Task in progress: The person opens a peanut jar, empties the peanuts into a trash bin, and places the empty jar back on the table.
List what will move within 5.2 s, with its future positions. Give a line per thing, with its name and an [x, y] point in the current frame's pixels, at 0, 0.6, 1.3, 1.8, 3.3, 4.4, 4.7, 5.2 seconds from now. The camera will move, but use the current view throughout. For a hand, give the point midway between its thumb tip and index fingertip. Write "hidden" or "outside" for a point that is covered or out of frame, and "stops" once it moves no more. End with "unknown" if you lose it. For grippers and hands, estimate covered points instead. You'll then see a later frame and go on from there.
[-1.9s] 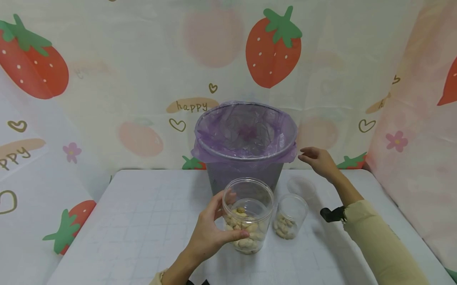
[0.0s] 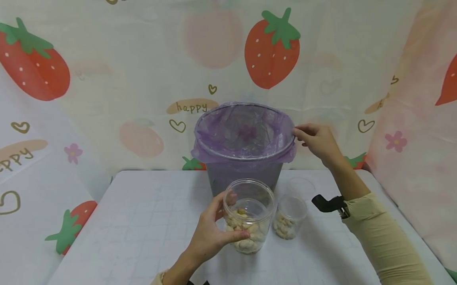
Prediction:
large clear plastic jar: [249, 211] [248, 210] [247, 211] [242, 207] [185, 170] [166, 131] [167, 122] [171, 113]
left hand: [238, 205] [237, 205] [237, 205] [232, 202] [180, 164] [167, 128] [168, 122] [173, 116]

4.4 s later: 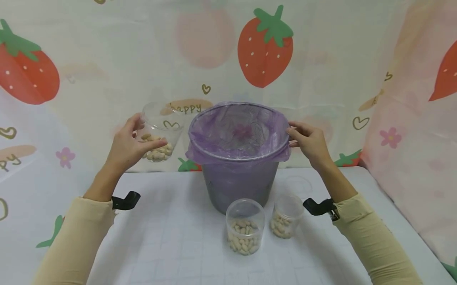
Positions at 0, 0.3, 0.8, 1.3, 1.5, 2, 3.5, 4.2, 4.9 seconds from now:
large clear plastic jar: [159, 132] [160, 124] [164, 114] [168, 111] [168, 111] [171, 110] [177, 108] [182, 108] [177, 108]
left hand: [161, 130] [161, 124] [166, 117] [171, 117] [171, 117] [174, 116] [184, 115] stops

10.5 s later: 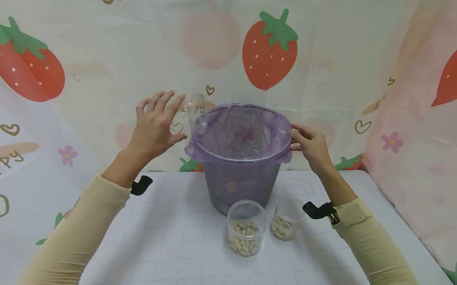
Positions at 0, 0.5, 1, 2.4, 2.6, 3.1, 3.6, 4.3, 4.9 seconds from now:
large clear plastic jar: [179, 114] [181, 118] [177, 122] [164, 145] [168, 158] [177, 180] [188, 201] [191, 219] [191, 224]
left hand: [185, 120] [180, 123] [174, 126] [162, 148] [164, 157] [172, 178] [183, 196] [188, 211] [187, 215]

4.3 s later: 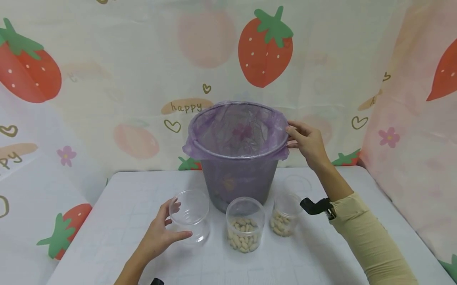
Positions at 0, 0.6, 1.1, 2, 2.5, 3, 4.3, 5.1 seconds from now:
left hand: [186, 209] [186, 213] [184, 214] [184, 215] [184, 214] [182, 211] [183, 199] [201, 202]
right hand: [279, 126] [279, 126] [280, 126] [279, 127] [279, 127] [281, 128] [282, 159] [269, 188]

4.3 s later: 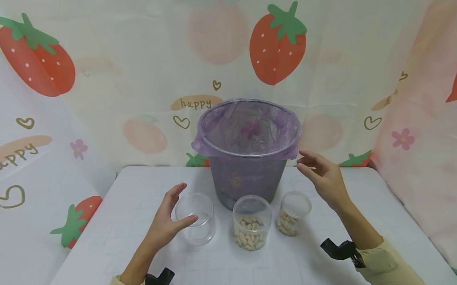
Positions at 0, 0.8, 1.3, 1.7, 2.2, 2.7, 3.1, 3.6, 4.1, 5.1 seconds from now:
left hand: [191, 195] [208, 199] [229, 206] [236, 209] [238, 210] [240, 211] stops
right hand: [291, 159] [277, 187] [265, 202] [258, 209] [256, 209] [251, 213] stops

